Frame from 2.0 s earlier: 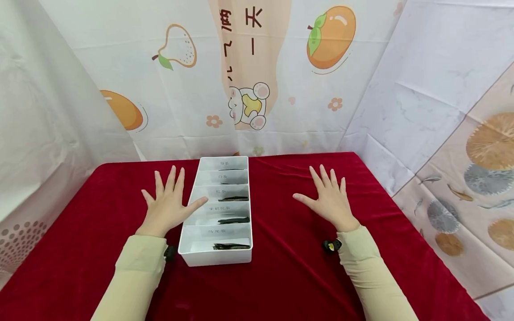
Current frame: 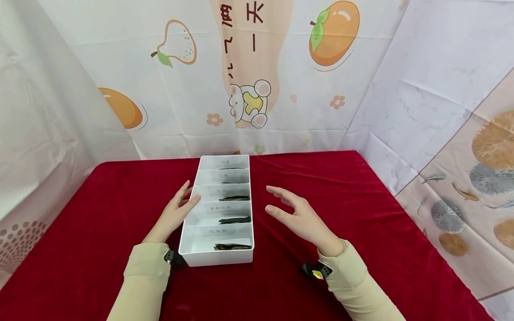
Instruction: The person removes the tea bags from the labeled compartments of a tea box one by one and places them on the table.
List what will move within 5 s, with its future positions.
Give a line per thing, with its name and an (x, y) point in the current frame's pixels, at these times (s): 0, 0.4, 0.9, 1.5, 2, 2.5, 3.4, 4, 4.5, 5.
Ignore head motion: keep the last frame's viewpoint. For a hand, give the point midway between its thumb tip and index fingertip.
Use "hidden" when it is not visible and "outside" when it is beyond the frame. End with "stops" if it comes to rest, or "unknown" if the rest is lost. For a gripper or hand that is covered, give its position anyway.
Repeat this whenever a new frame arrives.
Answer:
tea bag with pale yellow label: (231, 246) (231, 246) (231, 246) (231, 246) (231, 246) (230, 247) (226, 246) (230, 240) (249, 211) (263, 184)
right hand: (265, 199) (259, 208) (250, 227) (245, 249) (242, 255) (241, 254) (239, 250) (242, 234) (259, 193) (273, 164)

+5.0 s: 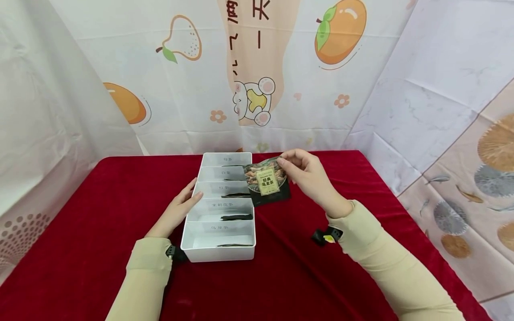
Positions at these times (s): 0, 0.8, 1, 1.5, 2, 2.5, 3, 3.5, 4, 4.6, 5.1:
tea bag with pale yellow label: (267, 182) (272, 171) (275, 173) (271, 182) (273, 191) stops
right hand: (277, 162) (280, 157) (282, 160) (278, 173) (279, 183) (279, 185) (279, 186) (280, 188) (279, 187) (283, 178) (277, 171)

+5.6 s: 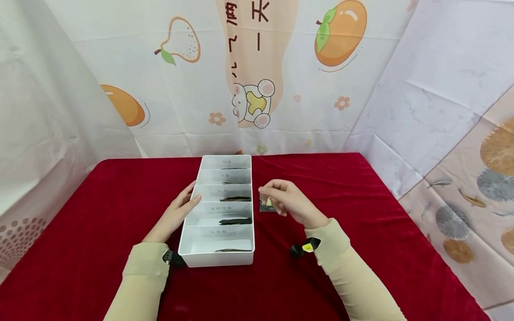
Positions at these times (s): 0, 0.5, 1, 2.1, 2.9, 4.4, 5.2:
tea bag with pale yellow label: (233, 251) (233, 251) (233, 251) (232, 250) (230, 245) (246, 222) (261, 203)
right hand: (259, 195) (248, 219) (238, 238) (237, 260) (237, 245) (253, 206) (268, 185)

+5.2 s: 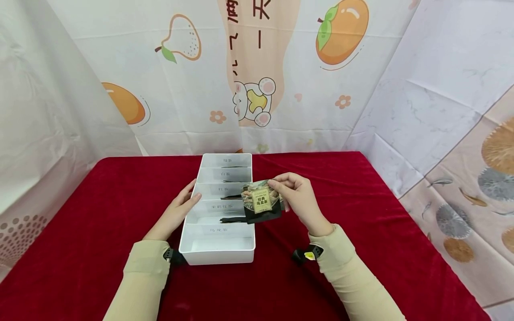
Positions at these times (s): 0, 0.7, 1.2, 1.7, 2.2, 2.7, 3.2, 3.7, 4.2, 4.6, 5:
tea bag with pale yellow label: (262, 202) (276, 189) (284, 190) (289, 191) (292, 195) stops
right hand: (269, 184) (283, 175) (290, 177) (293, 179) (297, 185) (296, 189) (294, 190) (297, 190) (295, 191) (295, 189) (300, 182)

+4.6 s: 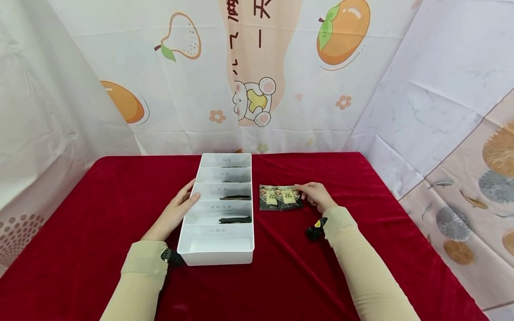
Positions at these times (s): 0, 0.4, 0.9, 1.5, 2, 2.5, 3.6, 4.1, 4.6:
right hand: (295, 190) (300, 183) (296, 181) (269, 186) (253, 200) (247, 207) (241, 227) (242, 226) (242, 218)

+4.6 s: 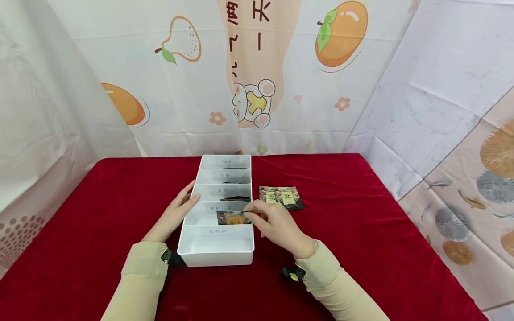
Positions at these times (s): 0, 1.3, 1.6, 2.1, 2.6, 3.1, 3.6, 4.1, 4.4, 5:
tea bag with orange label: (234, 218) (258, 197) (271, 189) (287, 180) (305, 176) (313, 174) (318, 176) (318, 178) (315, 181) (311, 194)
right hand: (241, 218) (272, 188) (286, 178) (303, 170) (320, 164) (330, 162) (332, 164) (329, 163) (322, 167) (315, 183)

